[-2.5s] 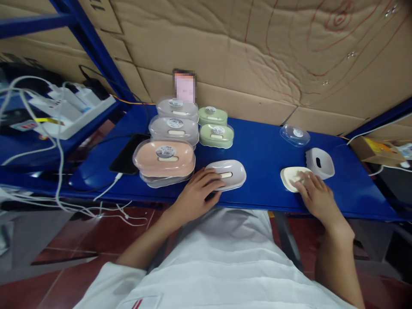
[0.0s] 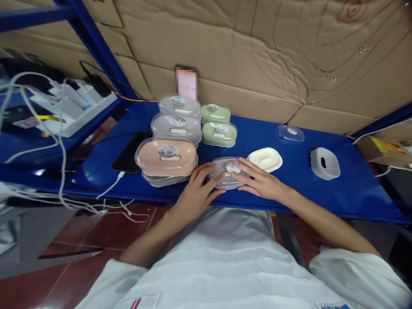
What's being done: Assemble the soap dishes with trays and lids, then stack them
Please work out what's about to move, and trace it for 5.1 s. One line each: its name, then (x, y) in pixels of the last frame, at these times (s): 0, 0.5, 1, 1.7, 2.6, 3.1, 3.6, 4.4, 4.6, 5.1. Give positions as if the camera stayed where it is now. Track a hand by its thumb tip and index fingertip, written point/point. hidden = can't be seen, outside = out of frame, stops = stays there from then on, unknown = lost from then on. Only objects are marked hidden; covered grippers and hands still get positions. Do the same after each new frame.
grey soap dish with cream insert: (229, 176) (230, 173) (232, 172) (242, 137) (220, 108) stops
cream soap dish base: (265, 160) (265, 160) (265, 160) (265, 160) (251, 166) (239, 173) (240, 171) (238, 193) (234, 181) (235, 181)
clear lid with sticker: (229, 170) (230, 167) (232, 166) (242, 132) (221, 103) stops
clear lid with sticker: (290, 134) (290, 134) (290, 134) (290, 134) (290, 134) (266, 140) (252, 140) (252, 140) (252, 140) (252, 144)
grey slotted soap tray: (324, 163) (324, 163) (324, 163) (324, 163) (324, 163) (324, 163) (293, 168) (239, 176) (233, 178) (235, 179)
left hand: (222, 189)/(225, 175) (221, 187)/(225, 175) (220, 186)/(228, 170) (221, 188)/(228, 172) (227, 194)/(235, 178) (225, 194)/(233, 181) (226, 194)/(233, 182) (223, 192)/(231, 179) (224, 194)/(231, 186) (225, 196)/(229, 190)
right hand: (241, 188)/(232, 174) (242, 187)/(235, 169) (244, 183)/(239, 163) (249, 157)/(252, 129) (268, 159)/(264, 157) (276, 149)/(274, 136) unknown

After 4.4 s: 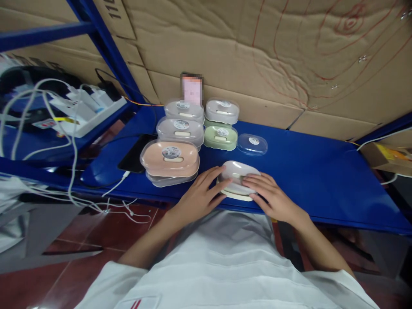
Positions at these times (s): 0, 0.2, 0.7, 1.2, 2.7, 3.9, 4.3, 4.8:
grey soap dish with cream insert: (222, 112) (222, 112) (222, 112) (222, 112) (222, 112) (222, 112) (224, 111) (263, 155)
cream soap dish base: (236, 194) (233, 183) (234, 182) hidden hidden hidden hidden hidden
clear lid with sticker: (223, 108) (223, 108) (223, 108) (223, 108) (223, 108) (223, 108) (224, 106) (264, 150)
clear lid with sticker: (252, 143) (252, 143) (253, 148) (234, 178) (233, 179) (223, 126) stops
grey slotted soap tray: (239, 179) (233, 180) (235, 182) (234, 184) (233, 184) (223, 131) stops
left hand: (223, 194)/(231, 182) (224, 196)/(231, 188) (225, 198)/(229, 192) (224, 197)/(229, 185) (226, 200)/(229, 173) (224, 194)/(233, 182) (224, 196)/(232, 185) (232, 196)/(242, 185)
right hand: (253, 195)/(243, 181) (247, 200)/(234, 189) (254, 158)/(254, 142) (238, 202)/(233, 181) (249, 204)/(233, 178) (234, 124)/(227, 108) (232, 123)/(230, 106) (271, 167)/(271, 149)

